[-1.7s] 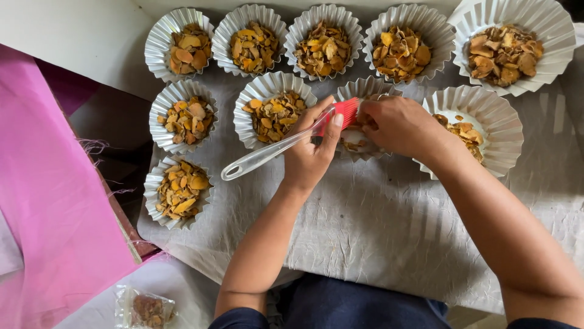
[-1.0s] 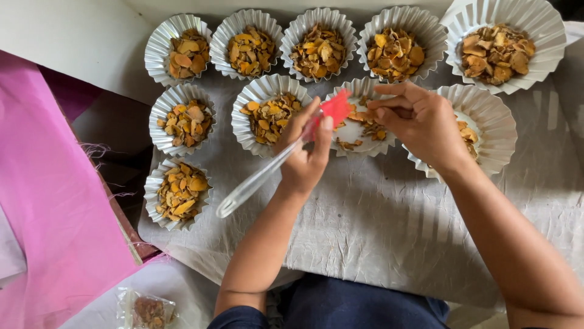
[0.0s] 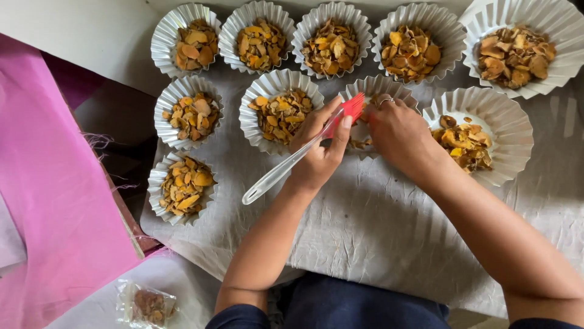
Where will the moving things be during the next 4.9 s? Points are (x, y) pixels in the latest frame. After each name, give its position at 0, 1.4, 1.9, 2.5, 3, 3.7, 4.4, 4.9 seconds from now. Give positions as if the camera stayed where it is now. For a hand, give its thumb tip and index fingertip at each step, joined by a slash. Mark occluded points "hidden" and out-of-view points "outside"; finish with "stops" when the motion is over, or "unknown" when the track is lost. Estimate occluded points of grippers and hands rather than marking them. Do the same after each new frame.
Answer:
red silicone brush with clear handle: (306, 149) (297, 137) (292, 139) (297, 142) (319, 146) (305, 147) (303, 146) (297, 146)
left hand: (349, 117)/(339, 96) (343, 117)/(336, 93) (337, 111)/(327, 89) (345, 118)/(337, 95) (367, 126)/(361, 100) (349, 120)/(340, 98) (349, 116)/(341, 94) (345, 129)/(339, 104)
right hand: (372, 126)/(374, 120) (438, 135)/(438, 113) (373, 120)/(375, 112) (379, 122)/(376, 110) (379, 130)/(379, 110) (450, 144)/(449, 113) (366, 120)/(366, 112) (387, 99)/(385, 92)

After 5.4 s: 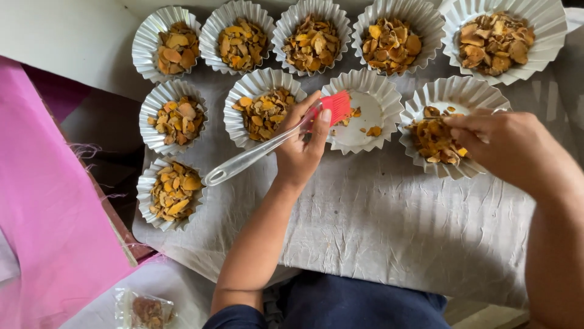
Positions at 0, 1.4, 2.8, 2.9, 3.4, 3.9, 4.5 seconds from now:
red silicone brush with clear handle: (278, 140) (294, 145) (276, 140) (288, 137) (270, 138) (278, 134) (273, 132)
pinch of dried turmeric slices: hidden hidden (356, 113) (360, 110) (406, 102) hidden hidden
pinch of dried turmeric slices: hidden hidden hidden hidden (365, 133) (365, 133) (348, 111)
left hand: (326, 116)/(319, 95) (339, 124)/(332, 102) (323, 119)/(313, 96) (333, 115)/(324, 95) (315, 112)/(306, 91) (320, 113)/(313, 91) (313, 106)/(305, 89)
right hand: (458, 135)/(447, 123) (385, 104)/(378, 100) (347, 108)/(351, 100) (359, 102)/(365, 93) (409, 100)/(412, 87) (368, 128)/(361, 117) (357, 104)/(355, 104)

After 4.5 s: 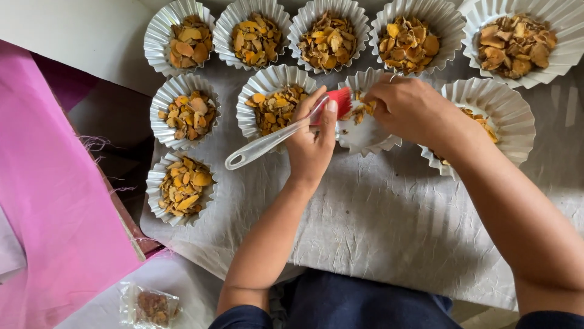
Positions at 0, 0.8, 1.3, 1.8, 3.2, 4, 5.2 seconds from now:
red silicone brush with clear handle: (290, 130) (284, 129) (299, 147) (309, 145) (307, 135) (302, 133) (314, 148)
pinch of dried turmeric slices: (364, 111) (358, 109) (382, 106) (385, 99) hidden hidden hidden
pinch of dried turmeric slices: hidden hidden hidden hidden hidden (355, 124) (394, 109)
left hand: (332, 105)/(324, 86) (331, 105)/(322, 88) (342, 122)/(332, 96) (356, 121)/(349, 100) (340, 106)/(332, 84) (338, 104)/(327, 83) (356, 125)/(350, 102)
right hand: (375, 104)/(371, 103) (367, 116)/(365, 109) (388, 107)/(388, 103) (388, 106)/(387, 102) (362, 142)/(363, 120) (348, 134)/(354, 119) (402, 102)/(402, 97)

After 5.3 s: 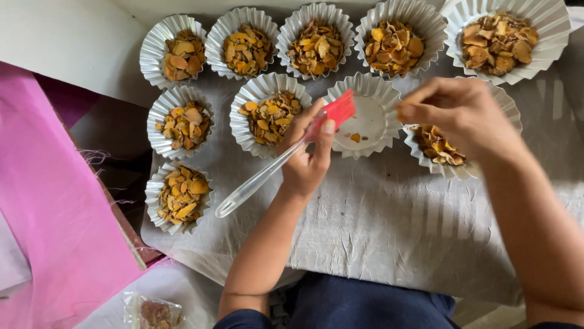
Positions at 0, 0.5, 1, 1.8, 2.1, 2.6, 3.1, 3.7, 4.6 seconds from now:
red silicone brush with clear handle: (288, 154) (291, 143) (287, 139) (279, 143) (285, 149) (288, 145) (289, 143) (287, 142) (283, 147)
dried turmeric slice: (356, 138) (356, 138) (341, 129) (357, 115) (364, 109) hidden hidden hidden hidden
left hand: (330, 127)/(320, 104) (327, 119)/(320, 96) (322, 112)/(312, 92) (319, 117)/(311, 95) (327, 126)/(319, 101) (328, 120)/(320, 98) (327, 113)/(318, 92) (326, 114)/(316, 92) (322, 119)/(313, 98)
right hand: (408, 113)/(404, 114) (373, 134)/(375, 127) (349, 127)/(347, 122) (351, 117)/(352, 110) (378, 101)/(373, 100) (448, 127)/(453, 116) (359, 136)/(362, 125) (355, 126)/(363, 125) (444, 133)/(455, 133)

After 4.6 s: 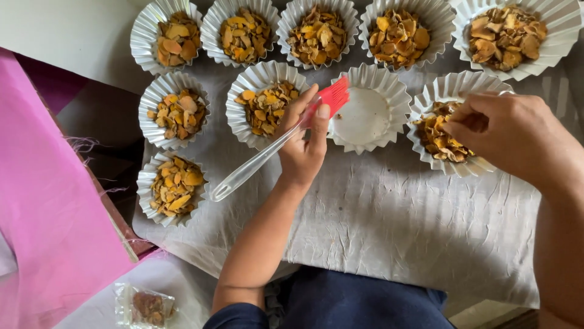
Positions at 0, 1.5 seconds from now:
right hand: (449, 128)/(460, 128) (474, 107)/(476, 103)

